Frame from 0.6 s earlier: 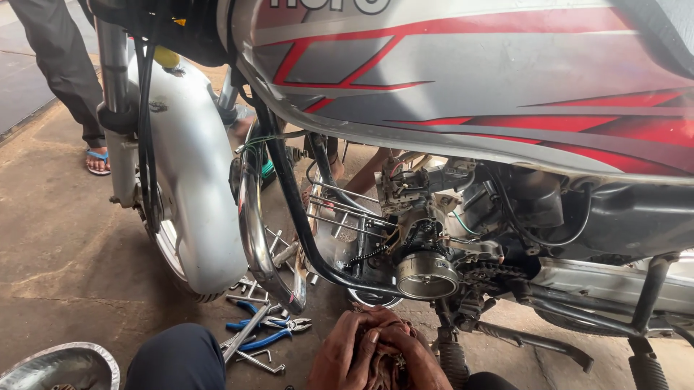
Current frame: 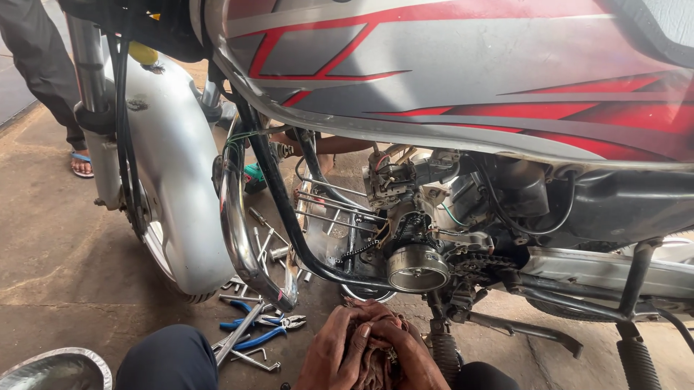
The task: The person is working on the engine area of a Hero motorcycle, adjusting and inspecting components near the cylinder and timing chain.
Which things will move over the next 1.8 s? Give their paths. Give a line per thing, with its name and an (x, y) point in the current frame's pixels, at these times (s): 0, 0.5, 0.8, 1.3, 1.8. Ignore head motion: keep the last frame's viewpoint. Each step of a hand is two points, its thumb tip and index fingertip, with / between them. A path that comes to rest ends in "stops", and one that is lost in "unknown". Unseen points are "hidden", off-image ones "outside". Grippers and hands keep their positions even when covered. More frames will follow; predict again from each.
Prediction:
right hand: (364, 362)/(373, 323) (365, 361)/(373, 321) (361, 363)/(372, 320) (384, 349)/(376, 324) (381, 316)/(380, 313)

